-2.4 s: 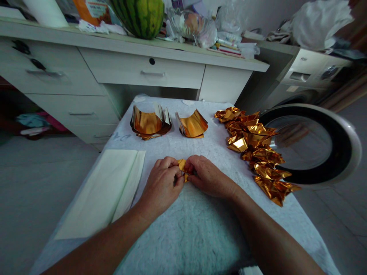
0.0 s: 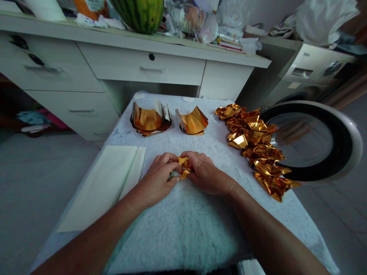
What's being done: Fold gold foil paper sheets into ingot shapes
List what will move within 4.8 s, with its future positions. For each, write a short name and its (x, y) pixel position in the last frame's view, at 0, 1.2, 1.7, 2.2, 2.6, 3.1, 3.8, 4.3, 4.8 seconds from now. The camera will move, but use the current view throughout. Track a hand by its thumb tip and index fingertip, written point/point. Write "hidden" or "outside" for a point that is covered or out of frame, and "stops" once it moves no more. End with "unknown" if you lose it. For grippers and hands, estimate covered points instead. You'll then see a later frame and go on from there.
left hand: (178, 177)/(184, 174) (167, 171)/(180, 164) (165, 175)/(179, 164) (165, 177)/(179, 166) (173, 171)/(177, 174) (175, 173)/(179, 174) (177, 171)/(177, 173) (176, 167)/(175, 172) (176, 166)/(171, 170)
right hand: (188, 172)/(181, 159) (183, 175)/(184, 176) (183, 177)/(185, 178) (187, 172)/(185, 173) (193, 175)/(188, 175) (191, 173)/(189, 176) (195, 172)/(191, 175) (192, 169)/(191, 173) (193, 165)/(196, 172)

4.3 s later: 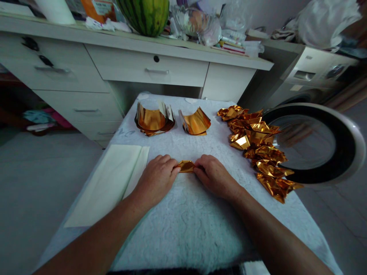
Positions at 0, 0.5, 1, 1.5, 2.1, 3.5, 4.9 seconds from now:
folded gold foil ingot: (186, 167) (186, 166) (186, 166) (183, 166) (177, 167) (185, 167) (185, 165)
left hand: (178, 167)/(178, 172) (178, 166)/(174, 170) (178, 167)/(171, 171) (176, 166)/(172, 168) (168, 166)/(171, 170) (170, 168)/(173, 169) (178, 171)/(185, 165)
right hand: (195, 169)/(194, 173) (195, 165)/(199, 172) (196, 166)/(199, 172) (193, 166)/(186, 173) (178, 167)/(184, 165) (198, 169)/(199, 161) (194, 168)/(191, 166)

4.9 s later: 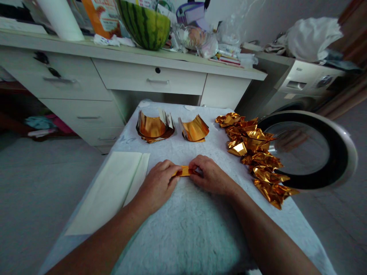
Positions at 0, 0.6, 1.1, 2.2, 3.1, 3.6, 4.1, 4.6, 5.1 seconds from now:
left hand: (178, 177)/(184, 172) (176, 170)/(183, 169) (172, 172)/(181, 169) (175, 167)/(181, 164) (175, 168)/(179, 159) (176, 169)/(177, 166) (176, 169)/(175, 168) (177, 173)/(175, 170) (180, 177)/(177, 174)
right hand: (193, 175)/(190, 172) (193, 172)/(190, 170) (192, 171)/(189, 172) (191, 174)/(190, 167) (199, 167)/(197, 161) (201, 168)/(197, 165) (202, 171)/(197, 170) (202, 171)/(196, 170) (202, 175)/(194, 171)

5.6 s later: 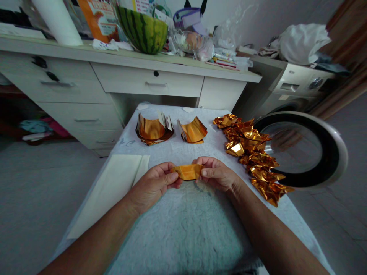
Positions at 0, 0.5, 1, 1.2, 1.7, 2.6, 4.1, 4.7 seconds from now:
folded gold foil ingot: (188, 172) (187, 174) (188, 174) (188, 174) (188, 174) (185, 171) (180, 170) (219, 147)
left hand: (179, 174)/(176, 173) (180, 177)/(177, 175) (179, 175)/(177, 175) (178, 176)/(176, 173) (180, 175)/(176, 172) (177, 171)/(177, 166) (172, 168)/(176, 169) (175, 169)/(174, 160)
right hand: (202, 173)/(198, 171) (201, 175)/(198, 169) (201, 172)/(200, 169) (200, 173)/(200, 170) (199, 173)/(199, 168) (192, 165)/(191, 166) (188, 170)/(187, 170) (233, 144)/(230, 143)

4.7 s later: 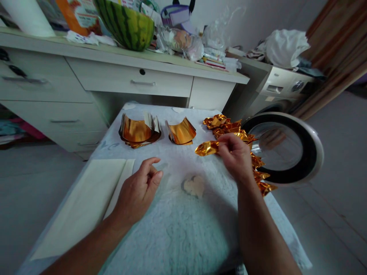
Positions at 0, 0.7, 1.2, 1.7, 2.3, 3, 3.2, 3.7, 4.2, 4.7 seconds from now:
gold foil paper sheet: (182, 132) (182, 132) (182, 132) (181, 132) (186, 126) (177, 153) (172, 160) (170, 159) (171, 159) (170, 162)
left hand: (161, 173)/(160, 163) (163, 175)/(163, 165) (163, 176)/(165, 169) (163, 177)/(166, 171) (163, 177)/(167, 172) (156, 167)/(149, 154) (156, 167)/(142, 151) (153, 167)/(141, 148) (153, 168)/(143, 148) (148, 165)/(152, 161)
right hand: (220, 145)/(217, 145) (274, 140)/(274, 135) (198, 140)/(195, 142) (194, 131)/(195, 129) (201, 126)/(199, 130) (198, 149)/(200, 152) (194, 154)/(196, 156) (195, 154)/(196, 155) (196, 155)/(196, 148) (197, 155)/(197, 152)

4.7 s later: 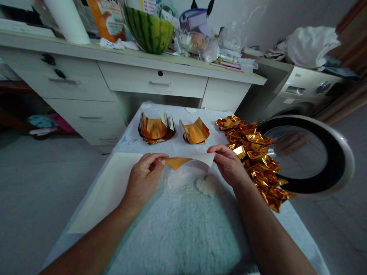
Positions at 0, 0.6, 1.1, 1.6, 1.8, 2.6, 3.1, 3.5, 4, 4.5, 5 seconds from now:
gold foil paper sheet: (185, 160) (185, 166) (183, 180) (186, 175) stops
left hand: (165, 161)/(168, 158) (165, 160)/(166, 152) (171, 166)/(169, 156) (173, 171)/(176, 159) (176, 170)/(178, 161) (177, 168)/(175, 168) (176, 167)/(175, 169) (176, 167)/(173, 171) (176, 168)/(175, 171) (176, 168)/(175, 171) (176, 170)/(175, 167)
right hand: (211, 155)/(211, 152) (205, 170)/(204, 172) (202, 183)/(198, 184) (196, 169)/(199, 169) (196, 166)/(200, 166) (196, 166)/(198, 157) (196, 165)/(199, 165) (198, 162)/(200, 165) (198, 163)/(200, 165) (198, 162)/(200, 166) (195, 163)/(197, 169)

